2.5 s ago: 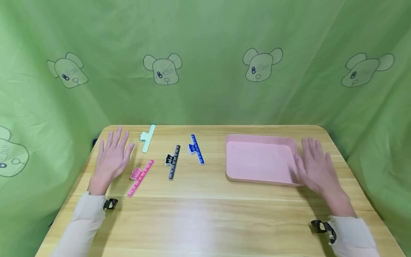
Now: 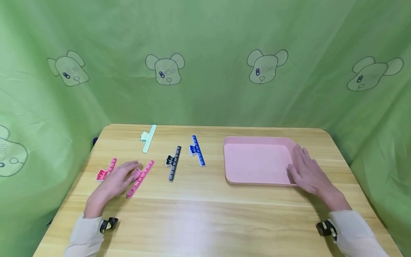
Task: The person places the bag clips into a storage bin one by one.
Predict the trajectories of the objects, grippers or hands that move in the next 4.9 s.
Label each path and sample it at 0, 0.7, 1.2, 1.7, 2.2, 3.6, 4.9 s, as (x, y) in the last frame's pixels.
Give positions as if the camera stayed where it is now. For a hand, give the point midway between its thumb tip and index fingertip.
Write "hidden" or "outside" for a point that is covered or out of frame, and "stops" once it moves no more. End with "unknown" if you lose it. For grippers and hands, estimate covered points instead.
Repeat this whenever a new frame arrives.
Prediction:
pink bag clip: (140, 178) (139, 179) (141, 176) (141, 174) (144, 169) (159, 157) (172, 151)
left hand: (151, 170) (149, 175) (150, 173) (150, 170) (154, 166) (167, 157) (181, 149)

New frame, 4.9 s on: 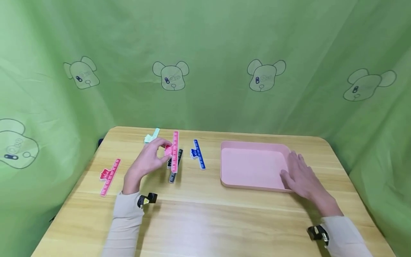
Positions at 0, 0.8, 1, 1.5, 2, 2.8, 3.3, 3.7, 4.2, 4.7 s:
pink bag clip: (174, 151) (177, 152) (180, 152) (188, 151) (201, 152) (216, 155) (226, 156) (234, 158) (242, 159) (251, 160)
left hand: (182, 150) (186, 151) (188, 151) (196, 150) (209, 151) (223, 154) (233, 156) (241, 157) (250, 158) (258, 159)

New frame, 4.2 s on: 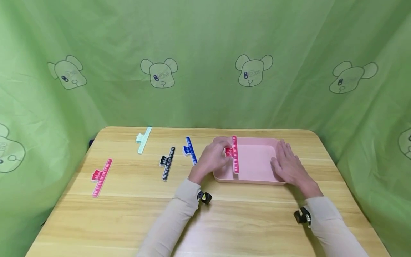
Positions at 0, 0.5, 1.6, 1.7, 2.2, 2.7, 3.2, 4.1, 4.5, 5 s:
pink bag clip: (234, 154) (242, 155) (254, 160) (253, 160) (258, 162) (263, 163) stops
left hand: (241, 153) (249, 154) (260, 159) (260, 160) (264, 163) (269, 163) (272, 160) (270, 161) (268, 159) (264, 153)

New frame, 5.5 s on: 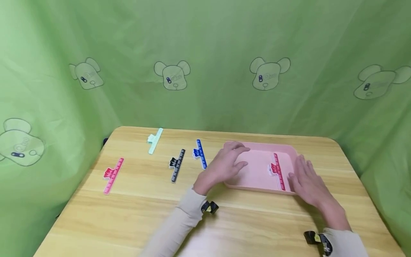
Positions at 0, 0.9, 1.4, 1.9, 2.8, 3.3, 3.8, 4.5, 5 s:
left hand: (257, 155) (220, 145) (217, 145) (210, 146) (209, 151) stops

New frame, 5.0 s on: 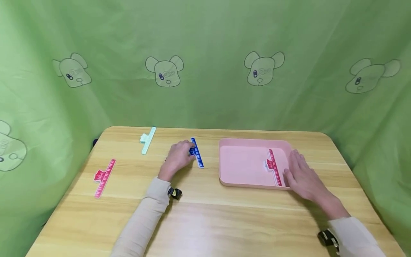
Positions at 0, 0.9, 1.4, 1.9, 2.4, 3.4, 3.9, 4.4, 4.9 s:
blue bag clip: (196, 152) (194, 153) (194, 152) (196, 149) (205, 147) (224, 148) (230, 149) (235, 152) (243, 154)
left hand: (206, 151) (203, 152) (202, 150) (205, 147) (213, 147) (233, 147) (238, 148) (242, 149) (248, 152)

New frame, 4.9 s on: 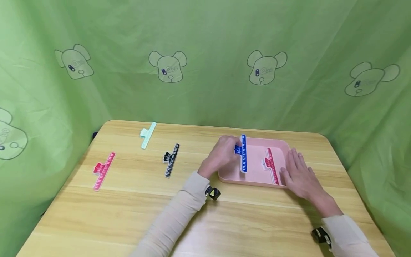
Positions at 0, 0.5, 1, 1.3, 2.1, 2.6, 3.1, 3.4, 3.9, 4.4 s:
pink bag clip: (271, 164) (271, 164) (271, 164) (271, 164) (271, 164) (271, 164) (280, 165) stops
blue bag clip: (243, 152) (247, 156) (251, 160) (252, 162) (258, 163) (262, 163) (267, 164) (270, 165) stops
left hand: (248, 150) (253, 152) (256, 157) (258, 160) (262, 163) (267, 163) (271, 164) (274, 165) (276, 166) (278, 163)

